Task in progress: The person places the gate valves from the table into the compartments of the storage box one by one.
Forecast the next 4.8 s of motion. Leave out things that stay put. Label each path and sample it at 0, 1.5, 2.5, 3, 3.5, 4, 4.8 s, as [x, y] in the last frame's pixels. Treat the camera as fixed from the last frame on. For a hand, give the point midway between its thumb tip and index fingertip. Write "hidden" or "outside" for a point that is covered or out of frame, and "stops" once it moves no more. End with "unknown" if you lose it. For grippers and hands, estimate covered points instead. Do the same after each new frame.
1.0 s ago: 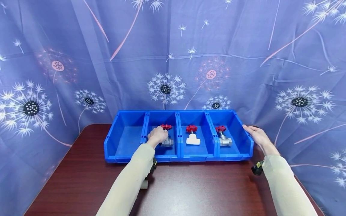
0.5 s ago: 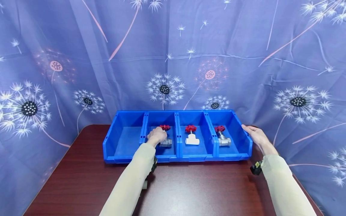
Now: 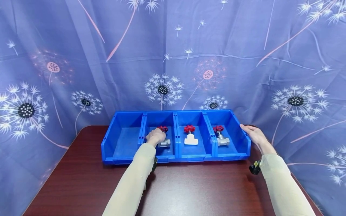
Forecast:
left hand: [165, 136] [164, 136] [166, 134] [166, 129] [151, 141] [137, 163] [135, 173]

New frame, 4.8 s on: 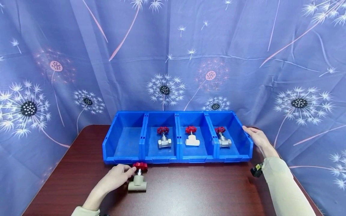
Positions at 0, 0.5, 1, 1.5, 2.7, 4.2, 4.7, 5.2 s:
gray plastic gate valve with red handwheel: [138, 178] [138, 179] [140, 178] [139, 178] [134, 177] [129, 151] [132, 140] [132, 138]
left hand: [136, 173] [140, 175] [141, 175] [141, 175] [137, 172] [130, 148] [132, 138] [132, 135]

